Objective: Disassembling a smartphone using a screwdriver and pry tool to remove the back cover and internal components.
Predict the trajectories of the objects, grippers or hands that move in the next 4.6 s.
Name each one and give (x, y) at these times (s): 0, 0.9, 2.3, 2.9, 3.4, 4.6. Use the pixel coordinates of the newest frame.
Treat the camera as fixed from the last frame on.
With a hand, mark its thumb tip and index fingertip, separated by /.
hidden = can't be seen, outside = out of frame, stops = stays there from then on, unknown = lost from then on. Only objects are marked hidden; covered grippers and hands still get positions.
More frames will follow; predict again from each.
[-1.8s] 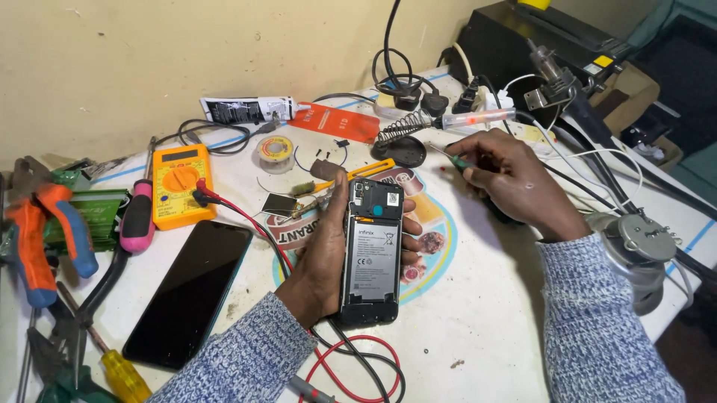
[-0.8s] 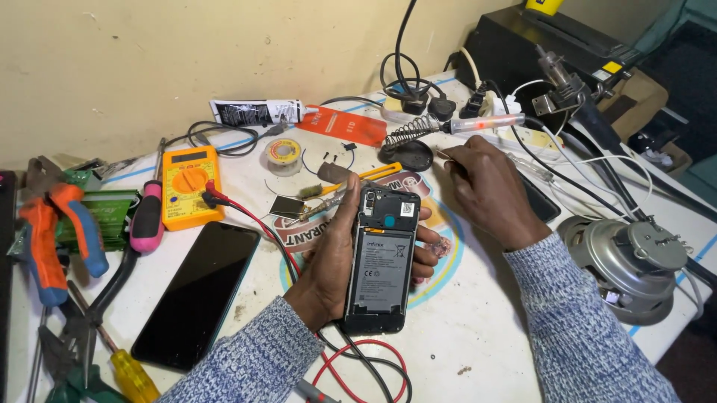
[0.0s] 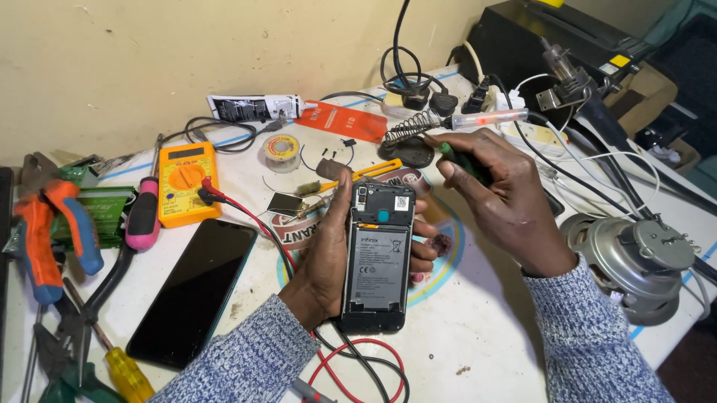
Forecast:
green precision screwdriver: (462, 160) (451, 167) (394, 242) (474, 171) (450, 186) (404, 227)
black motherboard cover: (383, 205) (380, 204) (373, 205) (429, 182) (432, 212) hidden
left hand: (341, 173)/(425, 206) (339, 172)/(427, 206) (347, 174)/(408, 187) (345, 175)/(423, 202) (342, 174)/(417, 202) (347, 176)/(402, 200)
right hand: (443, 163)/(428, 140) (438, 175)/(440, 162) (407, 235)/(371, 188) (439, 158)/(430, 162) (426, 189)/(422, 187) (383, 221)/(381, 216)

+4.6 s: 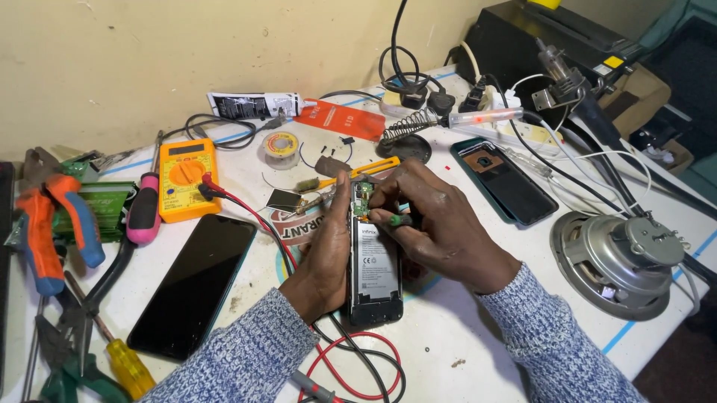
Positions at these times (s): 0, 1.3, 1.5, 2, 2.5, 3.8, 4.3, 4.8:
green precision screwdriver: (401, 221) (468, 162) (451, 155) (460, 199) (470, 163) (449, 187) (458, 212) (443, 220)
black motherboard cover: hidden (430, 208) (430, 208) (431, 207) (441, 175) (412, 149) stops
left hand: (346, 172)/(400, 196) (339, 173)/(404, 199) (338, 172)/(403, 199) (339, 170)/(409, 196) (341, 169)/(416, 188) (331, 167)/(411, 186) (333, 161)/(408, 177) (336, 164)/(406, 176)
right hand: (381, 215)/(379, 210) (443, 158)/(439, 154) (432, 155)/(429, 152) (432, 225)/(439, 203) (452, 172)/(456, 160) (414, 193)/(432, 183) (392, 207)/(443, 221) (392, 210)/(434, 219)

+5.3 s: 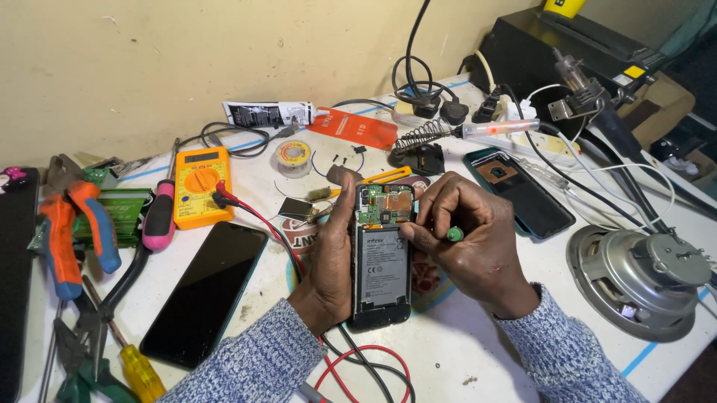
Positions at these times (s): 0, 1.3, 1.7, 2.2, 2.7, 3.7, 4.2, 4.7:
opened smartphone with exposed battery: (383, 255) (397, 265) (405, 269) (410, 273) (402, 267) (400, 271) stops
green precision screwdriver: (455, 235) (453, 233) (443, 236) (439, 229) (504, 174) (509, 164) (486, 176) (475, 193)
left hand: (350, 176)/(417, 186) (436, 274)/(403, 215) (438, 283)/(426, 221) (437, 289)/(429, 232) (431, 265)/(436, 234) (430, 254)/(436, 247) (432, 256)/(432, 238) (433, 259)/(431, 226)
right hand: (403, 224)/(445, 234) (407, 231)/(420, 220) (409, 236)/(424, 236) (438, 248)/(441, 230) (460, 187)/(462, 177) (466, 179)/(451, 169) (438, 192)/(448, 184) (424, 203)/(427, 197)

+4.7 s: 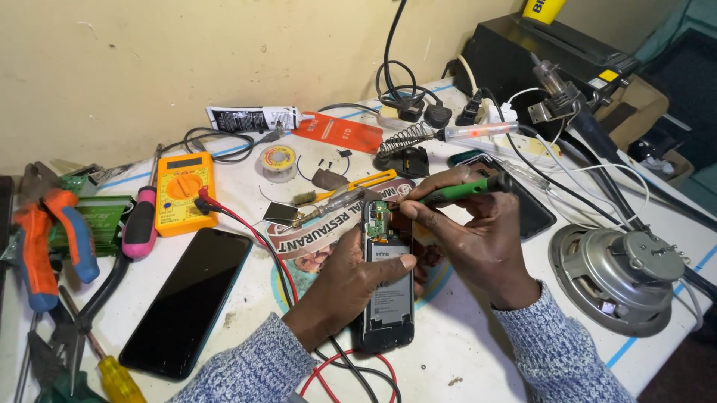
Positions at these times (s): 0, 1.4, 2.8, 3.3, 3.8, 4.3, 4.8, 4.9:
opened smartphone with exposed battery: (388, 274) (390, 279) (382, 271) (384, 269) (387, 271) (388, 273) (371, 267) (370, 267)
green precision screwdriver: (455, 193) (463, 174) (489, 156) (450, 234) (419, 246) (454, 216) (456, 239) (450, 232)
left hand: (415, 259)/(415, 227) (420, 262)/(419, 241) (410, 252)/(413, 228) (411, 266)/(386, 221) (407, 249)/(386, 221) (405, 240)/(388, 226) (377, 210)/(377, 223) (376, 205)/(388, 220)
right hand: (405, 204)/(409, 197) (417, 192)/(428, 185) (459, 174)/(454, 185) (397, 233)/(441, 243) (403, 244)/(435, 250) (401, 243)/(419, 244) (401, 237)/(451, 249) (390, 234)/(447, 247)

